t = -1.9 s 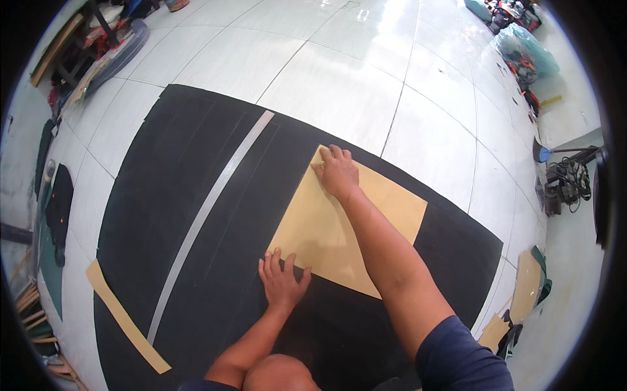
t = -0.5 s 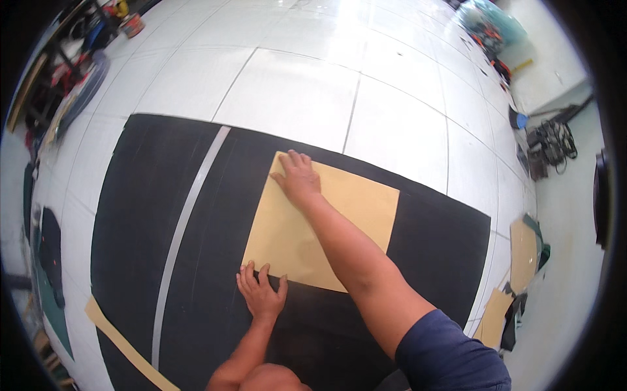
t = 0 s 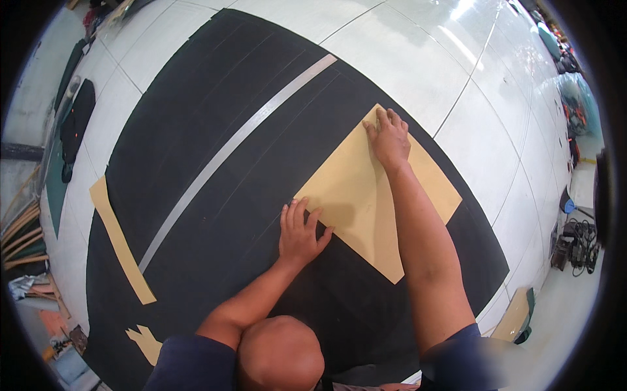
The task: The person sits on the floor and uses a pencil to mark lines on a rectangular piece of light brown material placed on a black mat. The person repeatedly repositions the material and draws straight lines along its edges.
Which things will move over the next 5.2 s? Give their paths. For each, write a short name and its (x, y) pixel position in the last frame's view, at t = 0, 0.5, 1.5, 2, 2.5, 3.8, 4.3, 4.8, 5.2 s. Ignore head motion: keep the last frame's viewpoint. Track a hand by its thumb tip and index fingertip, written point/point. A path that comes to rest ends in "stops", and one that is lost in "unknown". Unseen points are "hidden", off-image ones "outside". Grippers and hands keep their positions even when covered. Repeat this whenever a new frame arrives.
thin yellow pencil: (377, 123) (377, 124) (398, 144) (447, 213) hidden hidden (444, 203) (447, 207) (310, 212)
left hand: (329, 227)/(317, 208) (330, 226)/(318, 208) (326, 227)/(316, 209) (315, 223)/(306, 206) (308, 221)/(299, 204) (305, 221)/(299, 200) (318, 218)/(314, 193) (331, 205)/(319, 191) (330, 188)/(320, 187)
right hand: (367, 123)/(379, 110) (367, 123)/(380, 110) (388, 144)/(409, 130) (438, 206)/(458, 201) (434, 205)/(451, 198) (433, 205)/(450, 198) (440, 199)/(454, 194) (441, 204)/(438, 201) (310, 211)/(307, 206)

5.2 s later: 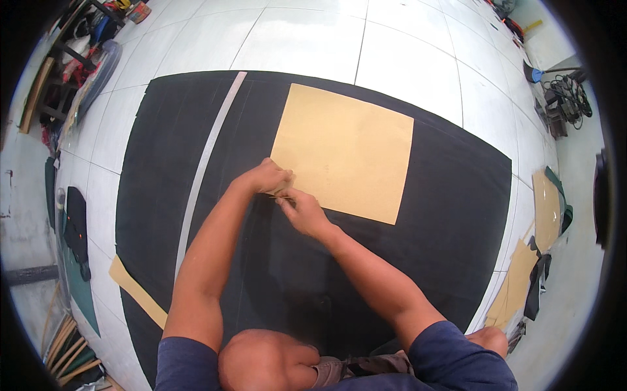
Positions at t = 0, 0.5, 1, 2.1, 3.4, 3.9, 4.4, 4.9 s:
thin yellow pencil: (283, 197) (278, 193) (280, 195) (359, 214) (398, 220) stops
left hand: (291, 172)/(288, 177) (292, 171)/(291, 180) (293, 172)/(290, 180) (316, 192)/(288, 176) (314, 202)/(296, 153) stops
right hand: (281, 197)/(279, 195) (273, 194)/(273, 192) (273, 193)/(274, 190) (352, 215)/(350, 210) (393, 220)/(393, 217) (400, 224)/(399, 220) stops

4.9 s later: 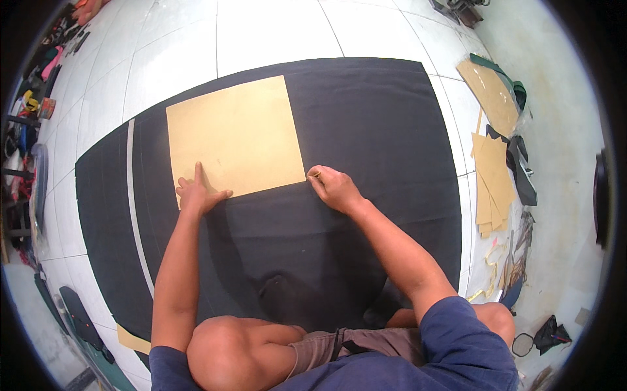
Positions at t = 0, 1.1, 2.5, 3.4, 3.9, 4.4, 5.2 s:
light brown rectangular cardboard template: (234, 138) (234, 138) (234, 138) (358, 127) (348, 128) (350, 128) (353, 122)
thin yellow pencil: (315, 174) (286, 77) (394, 157) (385, 168) (375, 170) (378, 171) (336, 191)
left hand: (229, 197)/(196, 162) (233, 202)/(198, 167) (219, 200)/(190, 168) (315, 133)/(298, 115) (289, 107)/(279, 89) (286, 103)/(278, 86) (288, 96)/(284, 81)
right hand: (312, 177)/(313, 174) (285, 81)/(290, 80) (392, 160)/(391, 160) (380, 183)/(379, 170) (368, 187)/(367, 173) (369, 188)/(367, 173) (339, 204)/(327, 191)

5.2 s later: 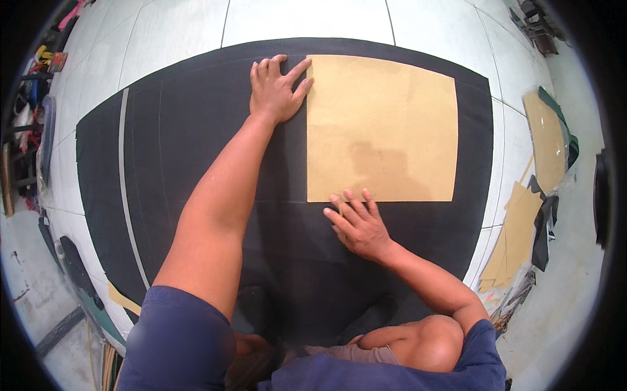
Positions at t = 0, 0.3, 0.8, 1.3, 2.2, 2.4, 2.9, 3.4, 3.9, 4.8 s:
thin yellow pencil: (341, 211) (335, 210) (315, 210) (317, 210) (306, 209) (308, 211) (311, 205) hidden hidden (468, 90)
left hand: (309, 81)/(307, 60) (307, 82)/(305, 61) (307, 84)/(305, 62) (307, 85)/(305, 64) (298, 88)/(297, 67) (298, 88)/(297, 66) (303, 82)/(302, 60) (417, 130)/(410, 89) (427, 131)/(411, 86) (413, 132)/(429, 82)
right hand: (340, 226)/(330, 211) (335, 228)/(324, 214) (322, 227)/(317, 219) (322, 229)/(315, 219) (315, 230)/(309, 219) (318, 231)/(309, 220) (318, 225)/(312, 214) (306, 220)/(301, 210) (298, 219)/(293, 208) (469, 88)/(463, 85)

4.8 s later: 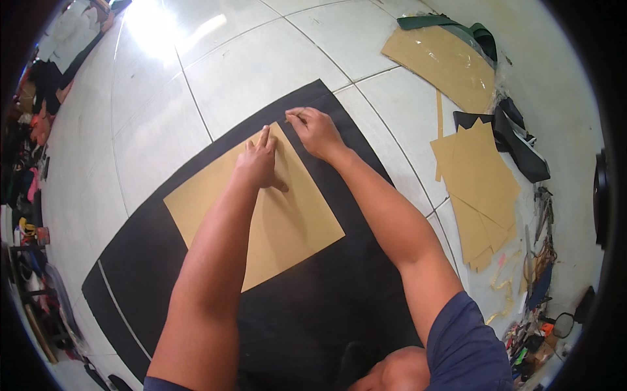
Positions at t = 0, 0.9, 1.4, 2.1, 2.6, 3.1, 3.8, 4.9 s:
thin yellow pencil: (294, 116) (277, 121) (287, 148) (326, 213) (347, 250) (288, 241) (299, 222) (237, 291)
right hand: (291, 115)/(290, 115) (278, 127)/(279, 124) (294, 155)/(291, 148) (334, 218)/(330, 214) (351, 249)/(350, 245) (294, 255)/(288, 244) (303, 238)/(296, 229) (233, 295)/(234, 289)

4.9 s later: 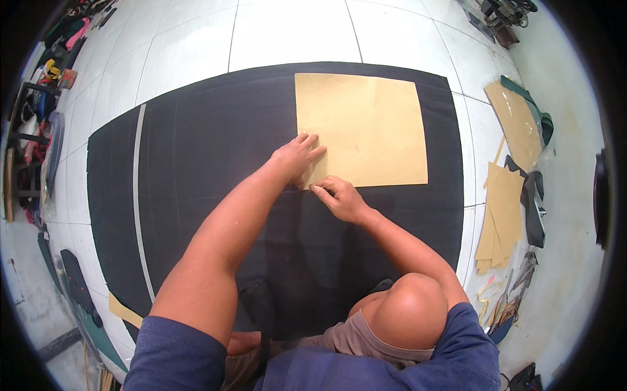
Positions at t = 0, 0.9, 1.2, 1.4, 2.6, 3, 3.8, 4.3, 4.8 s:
thin yellow pencil: (318, 189) (356, 183) (377, 183) (339, 183) (375, 181) (395, 193) (414, 188) (411, 183) (373, 179)
left hand: (297, 188)/(323, 148) (297, 186)/(323, 147) (297, 188)/(331, 148) (295, 186)/(332, 149) (288, 186)/(324, 147) (290, 186)/(322, 148) (323, 176)/(319, 142) (322, 183)/(320, 143) (322, 183)/(322, 144)
right hand: (315, 189)/(314, 187) (351, 184)/(350, 181) (371, 185)/(371, 182) (338, 187)/(338, 184) (374, 183)/(372, 179) (390, 192)/(390, 187) (412, 190)/(408, 185) (408, 182)/(406, 179) (370, 180)/(370, 180)

